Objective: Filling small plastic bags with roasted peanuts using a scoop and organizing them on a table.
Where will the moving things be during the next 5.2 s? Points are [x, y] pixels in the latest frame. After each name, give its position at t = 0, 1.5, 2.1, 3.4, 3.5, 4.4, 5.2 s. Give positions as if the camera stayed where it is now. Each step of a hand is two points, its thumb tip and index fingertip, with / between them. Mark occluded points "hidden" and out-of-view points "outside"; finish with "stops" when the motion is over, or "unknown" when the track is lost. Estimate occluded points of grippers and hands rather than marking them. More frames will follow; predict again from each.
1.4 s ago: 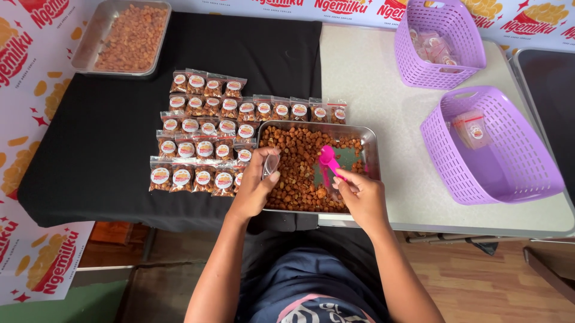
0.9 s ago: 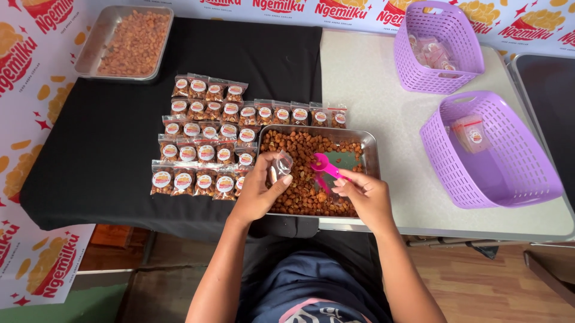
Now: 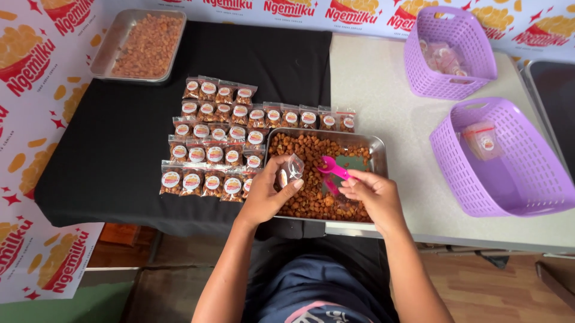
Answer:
pink plastic scoop: [338, 170] [340, 170] [325, 179] [314, 177] [315, 177] [333, 168] [332, 166]
right hand: [350, 182]/[347, 173] [362, 193]/[360, 178] [344, 207]/[340, 189] [343, 210]/[327, 196] [342, 208]/[327, 196] [350, 189]/[347, 172] [347, 188]/[345, 170]

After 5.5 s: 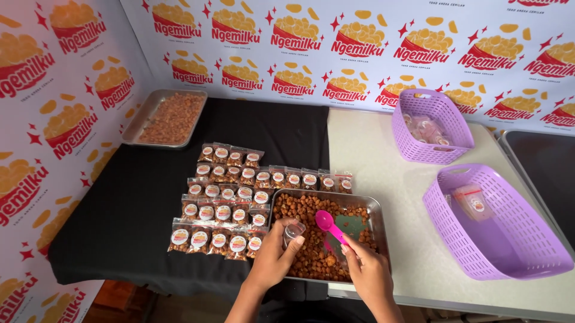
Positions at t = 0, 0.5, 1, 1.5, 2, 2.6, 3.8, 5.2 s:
left hand: [301, 238]/[298, 223] [303, 239]/[299, 224] [304, 239]/[300, 223] [309, 243]/[298, 220] [302, 238]/[295, 221] [301, 243]/[296, 227] [307, 251]/[297, 224] [309, 252]/[295, 224]
right hand: [348, 251]/[346, 232] [347, 251]/[345, 231] [348, 250]/[346, 232] [349, 250]/[348, 232] [349, 252]/[348, 234] [356, 251]/[355, 236] [357, 248]/[353, 235] [360, 244]/[358, 233]

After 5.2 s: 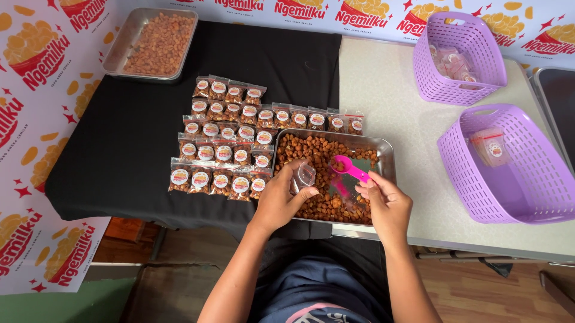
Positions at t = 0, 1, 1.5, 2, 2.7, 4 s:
pink plastic scoop: [351, 170] [341, 177] [336, 181] [329, 182] [325, 180] [344, 173]
small clear plastic bag with round label: [304, 178] [305, 179] [305, 180] [304, 180] [303, 180] [292, 178]
right hand: [369, 184]/[368, 172] [366, 197]/[365, 181] [362, 205]/[359, 189] [357, 204]/[349, 193] [349, 204]/[340, 195] [365, 186]/[358, 175]

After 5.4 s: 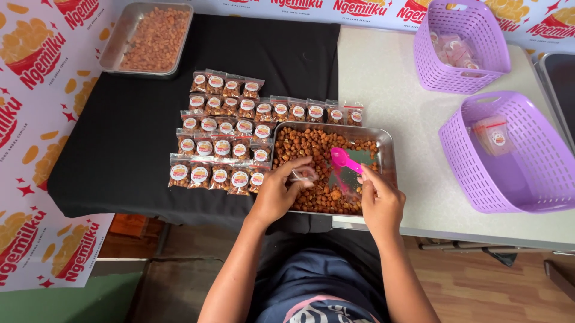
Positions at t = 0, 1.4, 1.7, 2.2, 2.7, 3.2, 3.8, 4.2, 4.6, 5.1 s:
pink plastic scoop: [349, 163] [343, 165] [341, 164] [340, 165] [341, 164] [344, 161] [332, 173] [320, 175] [346, 164] [368, 163]
left hand: [313, 185]/[313, 159] [313, 181]/[304, 159] [312, 180]/[303, 158] [314, 183]/[305, 159] [314, 185]/[304, 159] [316, 185]/[305, 159] [316, 184]/[304, 160] [316, 184]/[305, 161] [310, 178]/[304, 162] [312, 179]/[300, 153]
right hand: [369, 178]/[362, 167] [360, 176]/[355, 166] [358, 175]/[354, 165] [360, 174]/[356, 165] [362, 174]/[358, 164] [371, 179]/[368, 167] [357, 200]/[354, 181] [347, 206]/[334, 195] [372, 194]/[369, 179] [382, 176]/[378, 165]

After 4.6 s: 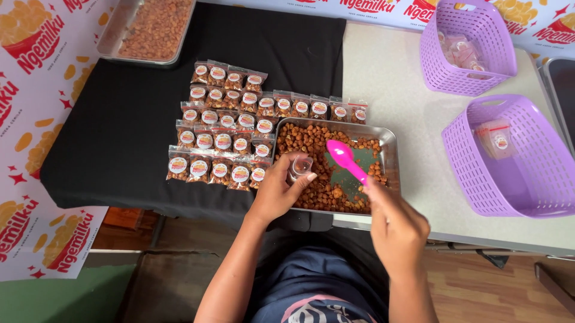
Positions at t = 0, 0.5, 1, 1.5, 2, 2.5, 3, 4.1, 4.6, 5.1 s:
pink plastic scoop: [349, 163] [370, 162] [362, 153] [357, 155] [351, 156] [348, 161] [335, 170] [351, 163] [372, 177] [369, 176]
left hand: [312, 176]/[306, 159] [313, 177]/[302, 150] [310, 174]/[309, 153] [313, 178]/[302, 157] [313, 176]/[304, 157] [317, 177]/[305, 158] [320, 184]/[305, 160] [314, 183]/[307, 150] [312, 178]/[312, 167] [311, 176]/[316, 169]
right hand: [375, 194]/[374, 179] [384, 176]/[381, 165] [374, 169]/[370, 157] [371, 166]/[370, 155] [370, 167]/[369, 157] [375, 179]/[373, 166] [363, 191]/[357, 176] [381, 187]/[375, 172] [401, 183]/[398, 174] [393, 179]/[393, 171]

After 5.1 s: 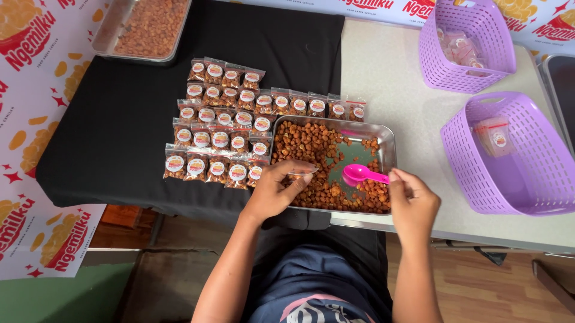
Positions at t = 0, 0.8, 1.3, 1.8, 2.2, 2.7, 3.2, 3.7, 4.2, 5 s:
small clear plastic bag with round label: [300, 174] [304, 187] stops
left hand: [309, 174]/[315, 167] [316, 186]/[325, 180] [311, 190]/[317, 169] [312, 199]/[320, 168] [313, 197]/[320, 165] [314, 199]/[322, 166] [314, 200]/[322, 166] stops
right hand: [392, 178]/[392, 169] [317, 184]/[318, 172] [316, 190]/[318, 175] [317, 187]/[314, 186] [323, 186]/[321, 187] [320, 190]/[316, 184] [324, 187]/[319, 187] [315, 195]/[315, 184] [314, 191]/[314, 188] [317, 192]/[316, 192]

